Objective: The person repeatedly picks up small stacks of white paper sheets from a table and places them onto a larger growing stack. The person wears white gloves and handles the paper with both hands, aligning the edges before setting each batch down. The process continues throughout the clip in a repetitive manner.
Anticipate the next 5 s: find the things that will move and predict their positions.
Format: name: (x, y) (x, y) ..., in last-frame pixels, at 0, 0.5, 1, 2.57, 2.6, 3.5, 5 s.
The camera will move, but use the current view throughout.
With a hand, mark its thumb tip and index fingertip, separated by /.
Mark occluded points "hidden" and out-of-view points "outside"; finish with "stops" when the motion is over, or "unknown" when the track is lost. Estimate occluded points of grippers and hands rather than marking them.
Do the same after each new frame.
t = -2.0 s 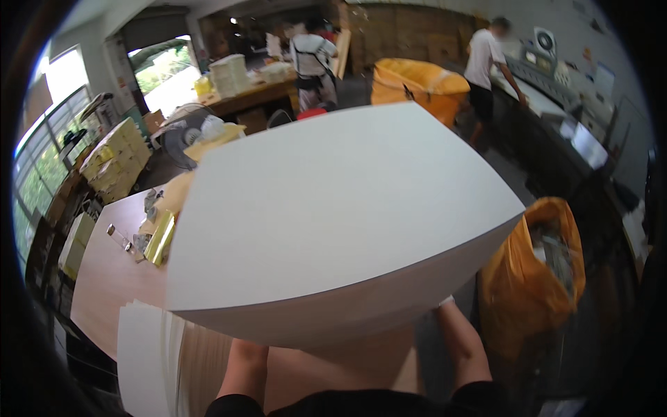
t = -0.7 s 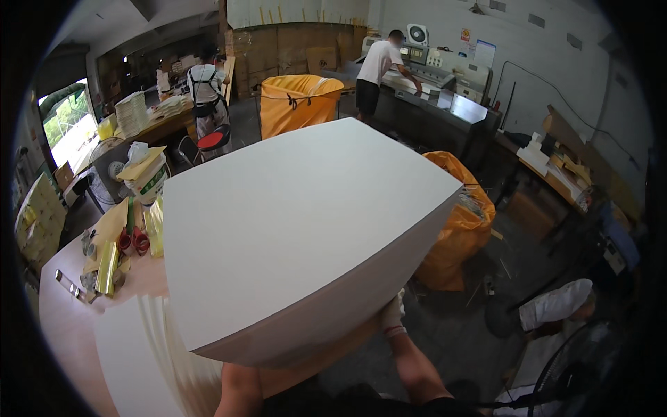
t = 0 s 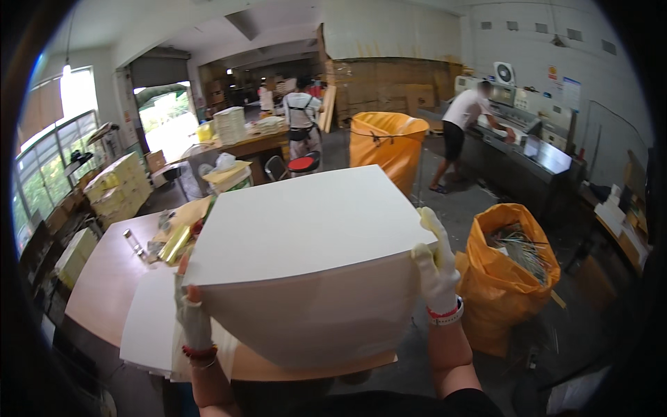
tall stack of white paper: (311, 266) (314, 294) stops
left hand: (187, 288)/(184, 265) (184, 299)/(143, 257) (340, 247)/(346, 240) (347, 259)/(363, 228) stops
right hand: (418, 248)/(429, 212) (468, 232)/(441, 203) (424, 207)/(421, 194) (429, 188)/(431, 189) (428, 189)/(431, 187) (429, 198)/(432, 184) (425, 200)/(431, 188)

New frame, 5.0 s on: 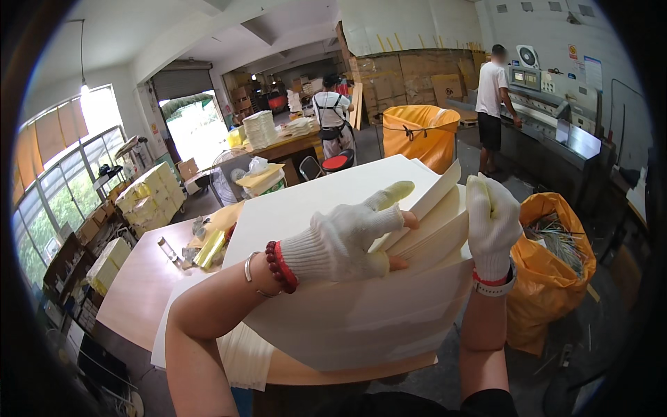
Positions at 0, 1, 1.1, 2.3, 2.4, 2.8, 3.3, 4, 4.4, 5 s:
left hand: (394, 263)/(409, 226) (386, 260)/(409, 235) (391, 261)/(410, 237) (398, 263)/(403, 234) (396, 261)/(409, 230) (394, 266)/(414, 230) (385, 257)/(420, 231) (381, 258)/(420, 235) (395, 275)/(417, 238) (399, 247)/(428, 194)
right hand: (468, 194)/(474, 181) (469, 194)/(474, 181) (469, 193)/(473, 183) (478, 191)/(478, 192) (475, 189)/(476, 195) (476, 185)/(476, 201) (472, 188)/(474, 198) (473, 192)/(474, 200) (479, 191)/(475, 197) (466, 153)/(438, 187)

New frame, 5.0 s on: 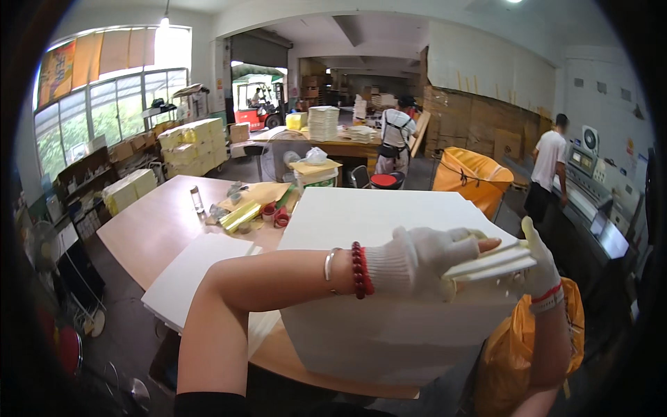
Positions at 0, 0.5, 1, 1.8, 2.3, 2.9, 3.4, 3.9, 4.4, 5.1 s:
small batch of white sheets: (391, 221) (404, 215) (271, 255) (206, 277) (221, 255) stops
left hand: (457, 280)/(500, 243) (321, 203)/(316, 179) (197, 291)/(206, 286) (167, 304)/(166, 298) (411, 294)/(423, 284) (440, 289)/(437, 283) (437, 295)/(458, 245) (435, 292)/(456, 275) (437, 296)/(465, 273) (437, 288)/(467, 276)
right hand: (531, 219)/(498, 240) (525, 252)/(516, 232) (519, 238)/(506, 239) (520, 234)/(510, 238) (516, 301)/(516, 290) (524, 242)/(519, 259) (527, 250)/(523, 257) (524, 252)/(524, 246) (527, 251)/(525, 253) (524, 254)/(527, 251)

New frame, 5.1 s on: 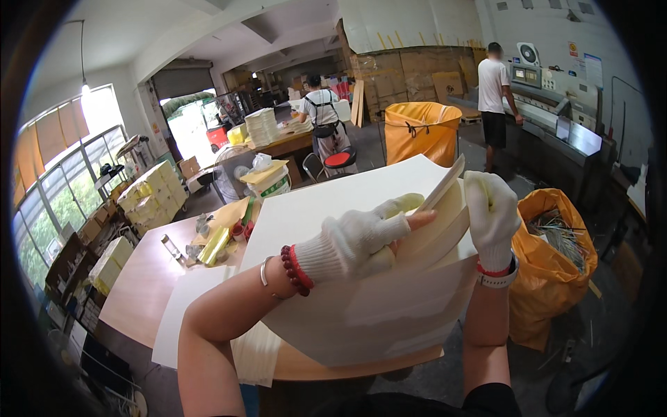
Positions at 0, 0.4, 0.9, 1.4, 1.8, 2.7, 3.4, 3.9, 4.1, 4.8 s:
left hand: (393, 251)/(419, 228) (397, 257)/(413, 229) (399, 250)/(404, 227) (398, 261)/(421, 232) (394, 249)/(421, 224) (386, 255)/(414, 238) (392, 244)/(413, 228) (397, 257)/(409, 231) (396, 266)/(420, 230) (395, 261)/(421, 233)
right hand: (473, 184)/(476, 180) (475, 183)/(474, 178) (471, 187)/(475, 175) (471, 188)/(472, 177) (476, 186)/(475, 183) (475, 189)/(473, 185) (477, 186)/(475, 194) stops

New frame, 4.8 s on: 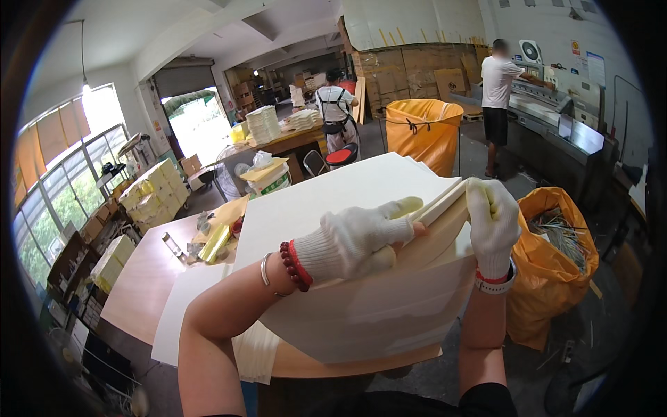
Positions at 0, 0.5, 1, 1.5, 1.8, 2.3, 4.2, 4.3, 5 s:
small batch of white sheets: (337, 201) (336, 202) (336, 202) (339, 199) (344, 202) (332, 197) (189, 294) stops
left hand: (389, 260)/(417, 232) (378, 252)/(421, 232) (397, 270)/(418, 237) (394, 243)/(426, 209) (398, 263)/(409, 209) (255, 237)/(265, 233) (382, 264)/(393, 251) (384, 264)/(394, 252) (395, 268)/(372, 251)
right hand: (472, 184)/(471, 196) (471, 186)/(471, 196) (476, 185)/(472, 192) (496, 167)/(469, 184) (453, 191)/(446, 202) (476, 185)/(453, 181) (480, 226)/(473, 211) (481, 221)/(473, 205) (473, 185)/(474, 207)

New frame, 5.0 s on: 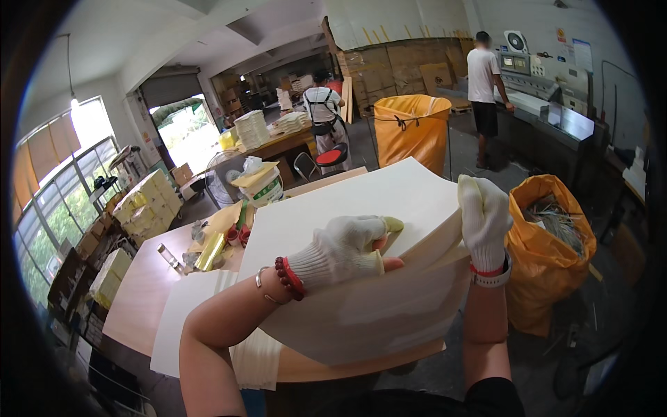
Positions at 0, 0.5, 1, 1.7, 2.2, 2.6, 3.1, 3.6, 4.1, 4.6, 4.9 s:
left hand: (393, 267)/(368, 251) (395, 265)/(405, 230) (389, 261)/(409, 231) (388, 261)/(410, 237) (384, 256)/(412, 233) (399, 264)/(400, 235) (390, 268)/(400, 244) (384, 258)/(407, 239) (387, 261)/(408, 236) (397, 264)/(405, 237) (396, 262)/(416, 225)
right hand: (467, 179)/(469, 201) (460, 190)/(463, 178) (459, 192)/(460, 179) (456, 192)/(463, 176) (458, 198)/(460, 184) (459, 191)/(460, 187) (455, 195)/(462, 182) (456, 198)/(463, 183) (458, 196)/(464, 186) (461, 197)/(464, 184) (461, 196)/(466, 193)

